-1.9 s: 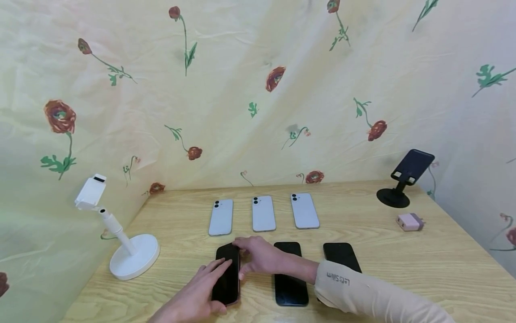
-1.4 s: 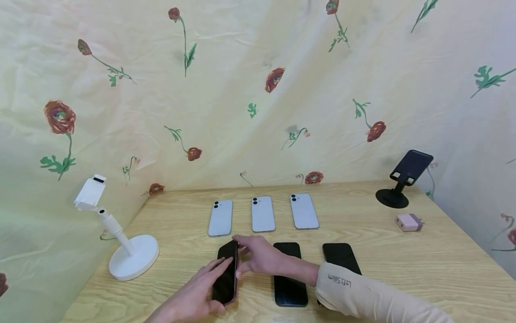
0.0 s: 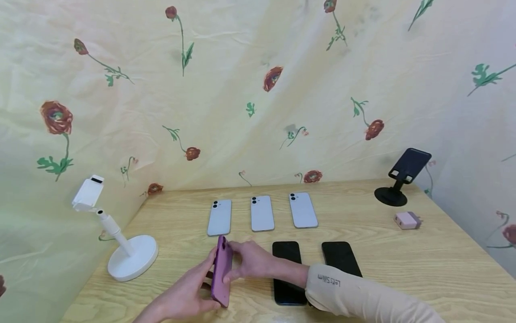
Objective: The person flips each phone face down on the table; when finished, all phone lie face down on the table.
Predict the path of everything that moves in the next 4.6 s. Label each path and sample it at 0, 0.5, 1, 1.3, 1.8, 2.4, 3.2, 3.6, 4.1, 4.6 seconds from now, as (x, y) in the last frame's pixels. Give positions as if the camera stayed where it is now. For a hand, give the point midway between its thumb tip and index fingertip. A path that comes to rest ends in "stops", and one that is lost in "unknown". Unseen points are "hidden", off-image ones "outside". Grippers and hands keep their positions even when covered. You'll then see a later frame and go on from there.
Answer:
left hand: (230, 274) (225, 274) (223, 278) (221, 280) (218, 283) (218, 287) (274, 278) (296, 281) (302, 285) (302, 287)
right hand: (230, 263) (232, 266) (231, 268) (231, 269) (230, 270) (230, 270) (303, 256) (306, 263) stops

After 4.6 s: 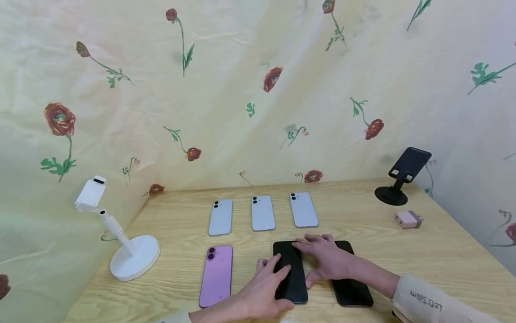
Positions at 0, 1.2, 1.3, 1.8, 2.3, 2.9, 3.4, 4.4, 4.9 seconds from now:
blue phone: (289, 272) (287, 265) (287, 264) (283, 263) (279, 263) (274, 264) (271, 266) stops
left hand: (302, 285) (299, 280) (298, 279) (292, 269) (290, 268) (284, 268) (278, 269) (274, 272) (275, 273)
right hand: (306, 264) (303, 252) (302, 252) (294, 248) (288, 248) (282, 250) (277, 259) (279, 260) (281, 263)

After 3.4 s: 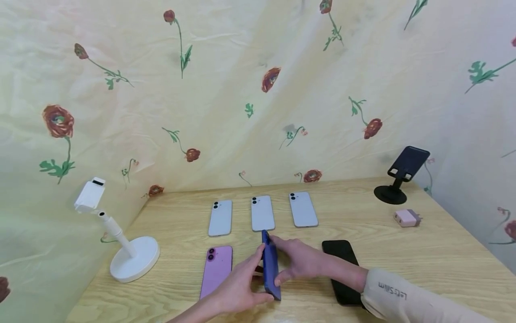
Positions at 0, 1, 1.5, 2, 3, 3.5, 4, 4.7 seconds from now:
left hand: (278, 268) (274, 271) (274, 273) (274, 277) (285, 278) (338, 283) (357, 281) (363, 287)
right hand: (277, 259) (279, 260) (281, 263) (281, 265) (303, 246) (361, 254) (364, 264) (362, 265)

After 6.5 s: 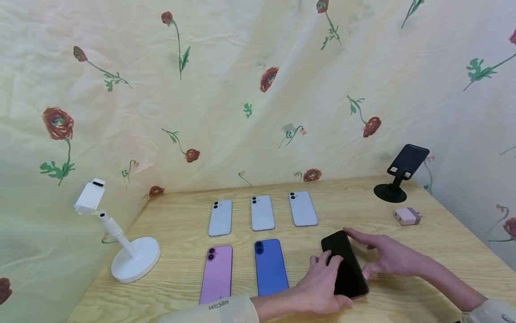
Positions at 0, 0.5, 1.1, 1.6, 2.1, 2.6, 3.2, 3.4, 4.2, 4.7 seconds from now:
pink phone: (345, 264) (341, 262) (338, 261) (335, 262) (333, 262) (331, 263) (326, 263) (323, 264) stops
left hand: (358, 278) (353, 267) (355, 271) (350, 271) (348, 271) (347, 263) (340, 265) (338, 267) (330, 268) (329, 270)
right hand: (361, 251) (353, 248) (348, 247) (344, 248) (342, 253) (341, 258) (336, 260) (334, 261) stops

